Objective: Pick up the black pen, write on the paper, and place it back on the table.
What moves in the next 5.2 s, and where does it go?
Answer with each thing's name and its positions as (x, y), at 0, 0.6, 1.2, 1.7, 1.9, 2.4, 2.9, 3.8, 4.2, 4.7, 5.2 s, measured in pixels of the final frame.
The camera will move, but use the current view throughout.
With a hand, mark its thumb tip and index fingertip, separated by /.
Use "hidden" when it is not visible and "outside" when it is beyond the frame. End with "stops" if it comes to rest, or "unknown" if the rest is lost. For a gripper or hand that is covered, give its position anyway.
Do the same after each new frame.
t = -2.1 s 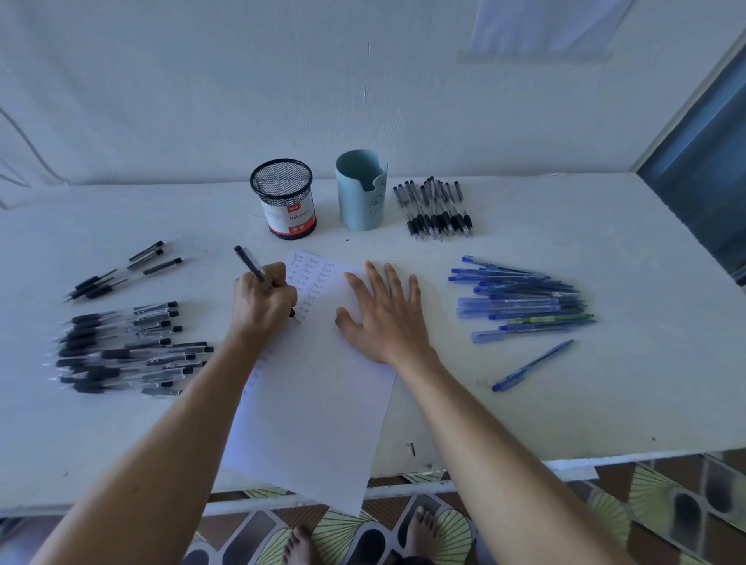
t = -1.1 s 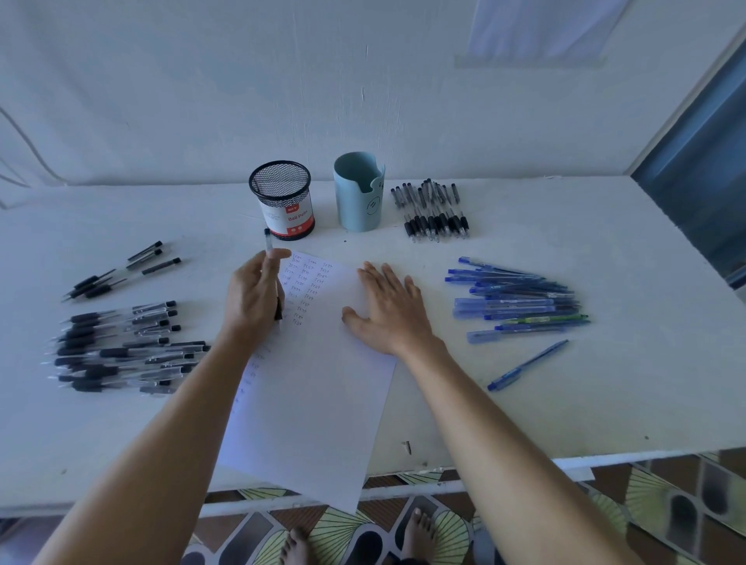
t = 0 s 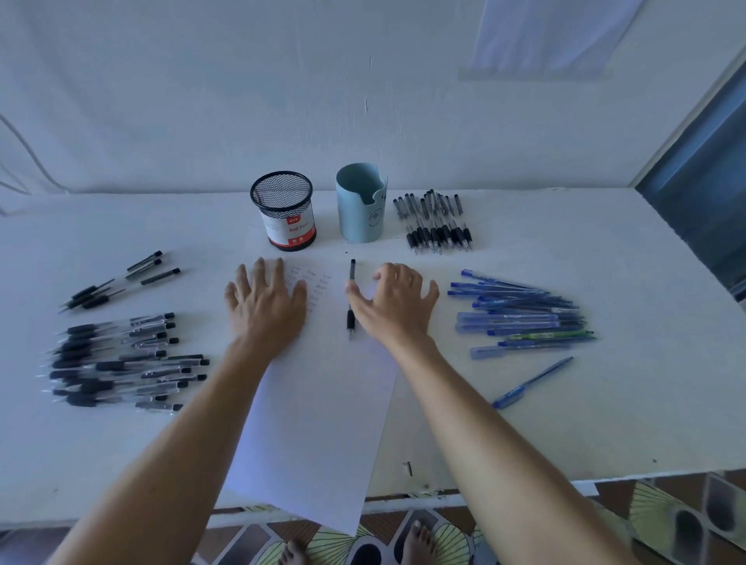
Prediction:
black pen with clear barrel: (351, 298) (404, 259) (475, 221) stops
black pen with clear barrel: (129, 289) (129, 289) (129, 289) (129, 289) (129, 289) (129, 289) (136, 293) (258, 290) (251, 281) (246, 295) (259, 294)
left hand: (298, 282)/(275, 261) (299, 282)/(277, 262) (299, 283)/(277, 262) (301, 283)/(279, 263) (300, 281)/(273, 259) (232, 280)/(240, 263) (167, 303)/(164, 278) (242, 251)/(245, 286) (241, 250)/(282, 249) (277, 311)/(262, 313) (275, 319)/(260, 314)
right hand: (353, 284)/(378, 278) (403, 248)/(402, 249) (485, 233)/(485, 224) (456, 223)/(467, 213) (414, 237)/(417, 222) (331, 322)/(338, 282) (332, 323)/(342, 281) (331, 326)/(351, 282) stops

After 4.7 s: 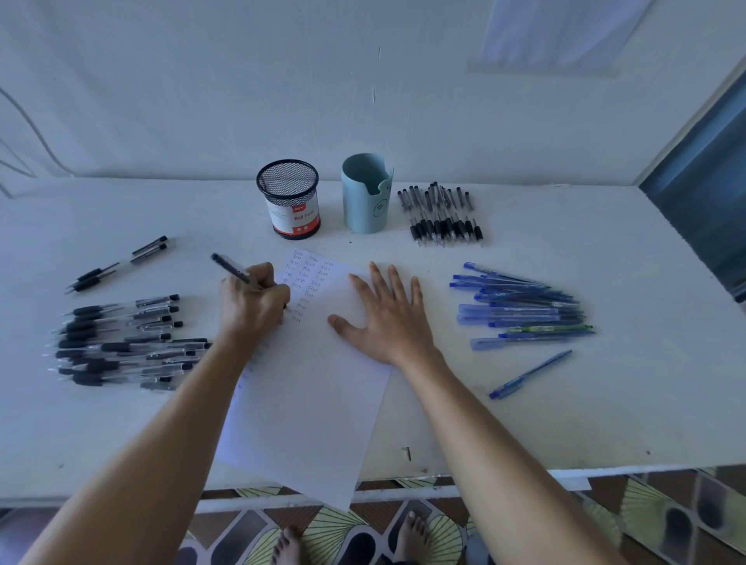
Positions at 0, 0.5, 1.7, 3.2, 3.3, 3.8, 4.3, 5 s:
black pen with clear barrel: (251, 281) (263, 280) (271, 285) (352, 293) (354, 294) (354, 294) (421, 255) (486, 210)
left hand: (280, 298)/(266, 299) (278, 305)/(264, 300) (284, 306)/(270, 299) (360, 276)/(344, 263) (347, 269)/(342, 263) (320, 277)/(316, 251) stops
right hand: (335, 315)/(355, 271) (334, 314)/(355, 270) (333, 314)/(355, 271) (381, 298)/(378, 271) (380, 294)/(378, 272) (347, 288)/(370, 281) (425, 243)/(422, 237) (497, 217)/(497, 206)

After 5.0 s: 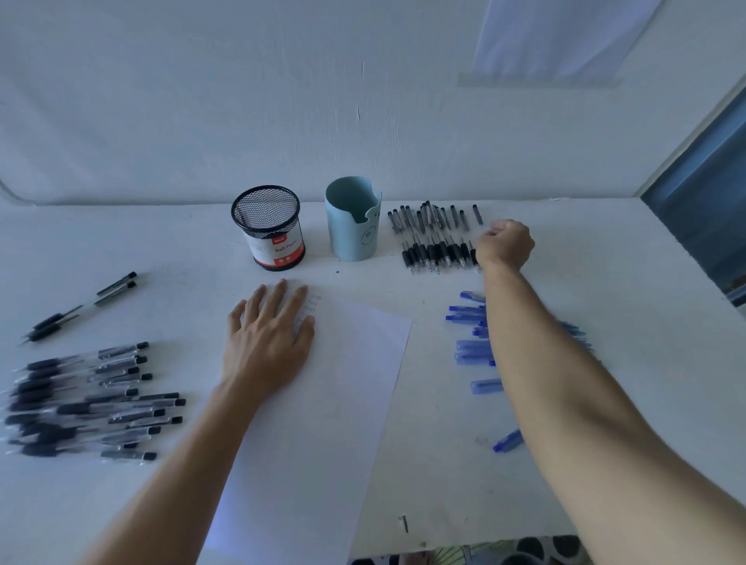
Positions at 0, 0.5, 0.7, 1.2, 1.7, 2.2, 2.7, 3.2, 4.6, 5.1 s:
black pen with clear barrel: (84, 301) (84, 301) (84, 301) (84, 301) (116, 300) (156, 294) (252, 341) (246, 326) (230, 341) (232, 342)
left hand: (306, 317)/(300, 286) (307, 318)/(300, 288) (308, 318)/(302, 288) (225, 296)/(235, 279) (141, 313)/(148, 284) (188, 291)/(190, 279) (249, 306)/(271, 333) (224, 295)/(277, 303) (253, 359)/(235, 356) (254, 359)/(237, 357)
right hand: (495, 239)/(494, 226) (473, 234)/(474, 228) (429, 255)/(421, 245) (340, 339)/(341, 306) (337, 341)/(342, 310) (338, 344)/(342, 309) (334, 342)/(340, 303) stops

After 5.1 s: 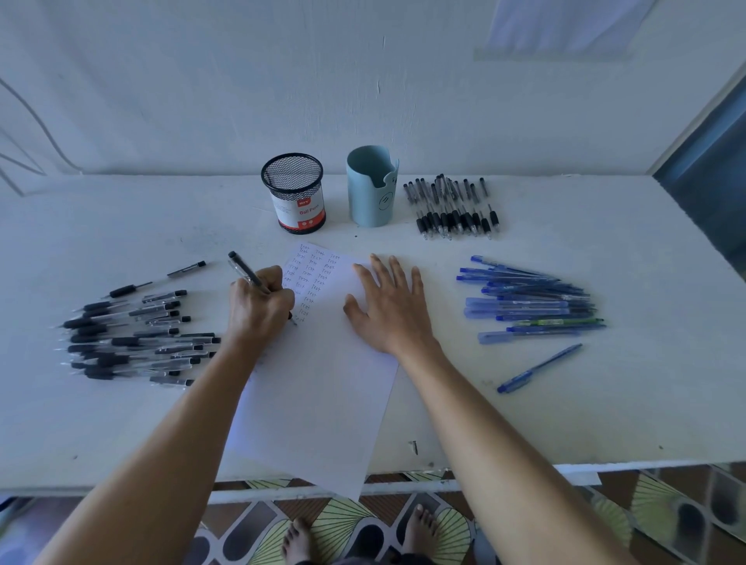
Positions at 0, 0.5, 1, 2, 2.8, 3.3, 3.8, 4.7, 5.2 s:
black pen with clear barrel: (262, 288) (257, 283) (285, 285) (369, 291) (504, 198) (499, 204) (493, 209) stops
black pen with clear barrel: (155, 280) (155, 280) (155, 280) (155, 280) (155, 280) (155, 280) (155, 280) (255, 251) (245, 285)
left hand: (281, 305)/(266, 302) (282, 301)/(270, 298) (278, 250)/(293, 254) (326, 259)/(318, 244) (327, 262)/(317, 243) (328, 260)/(317, 238) (290, 253)/(290, 228) (249, 217)/(278, 225) (250, 243)/(266, 229)
right hand: (351, 296)/(359, 262) (365, 299)/(367, 267) (378, 299)/(382, 265) (360, 277)/(388, 272) (503, 218)/(497, 207) (491, 213)/(496, 212) (369, 278)/(379, 242) (354, 302)/(363, 263) (354, 302)/(364, 262)

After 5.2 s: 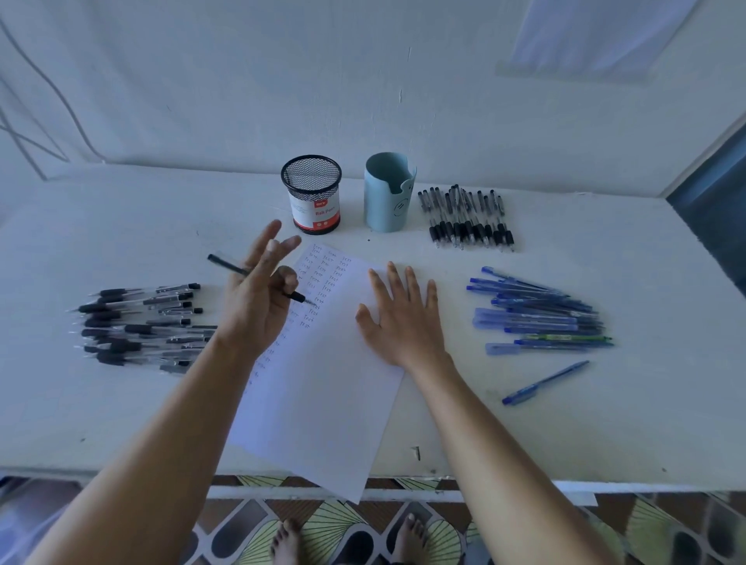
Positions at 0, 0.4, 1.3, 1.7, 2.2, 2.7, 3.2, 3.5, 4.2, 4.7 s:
black pen with clear barrel: (262, 281) (266, 291) (269, 292) (272, 294) (277, 296) (287, 287) (335, 297) (372, 311) (409, 275) (503, 216)
left hand: (268, 240)/(283, 227) (310, 285)/(300, 288) (286, 314)/(273, 308) (289, 311)/(279, 307) (293, 313)/(282, 309) (294, 258)/(298, 282) (345, 276)/(327, 302) (353, 268)/(340, 279) (331, 273)/(316, 248) (331, 275)/(315, 250)
right hand: (364, 305)/(376, 266) (363, 304)/(376, 266) (363, 304)/(377, 266) (363, 304)/(376, 266) (363, 304)/(376, 266) (391, 293)/(400, 274) (403, 298)/(406, 271) (399, 294)/(403, 281) (407, 271)/(414, 277) (482, 210)/(482, 220)

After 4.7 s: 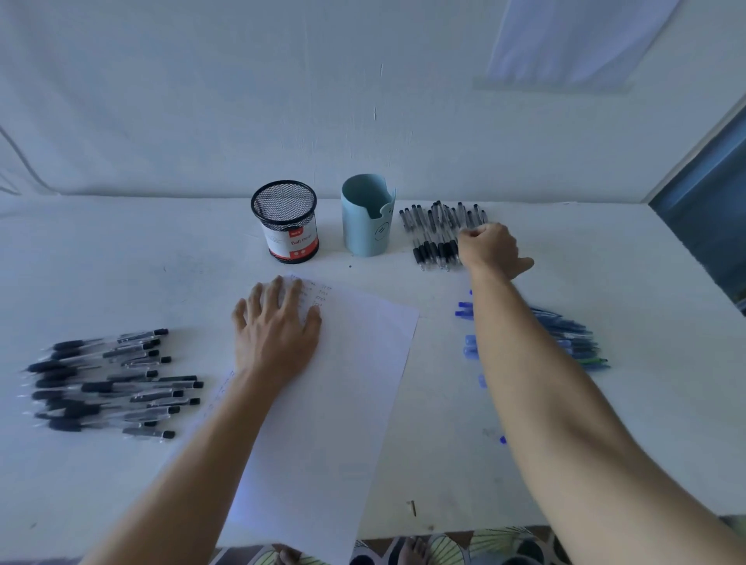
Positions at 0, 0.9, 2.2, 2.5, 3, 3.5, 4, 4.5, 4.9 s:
black pen with clear barrel: hidden hidden (245, 342) (242, 336) (232, 345) (225, 346) (233, 347) (237, 350) (240, 350)
left hand: (311, 308)/(293, 281) (279, 296)/(271, 274) (227, 285)/(253, 290) (233, 293)/(257, 274) (282, 339)/(269, 342) (252, 363)/(231, 360) (253, 366)/(234, 362) (255, 366)/(240, 364) (258, 365)/(243, 366)
right hand: (467, 229)/(466, 239) (333, 348)/(344, 316) (337, 358)/(343, 310) (337, 351)/(346, 308) stops

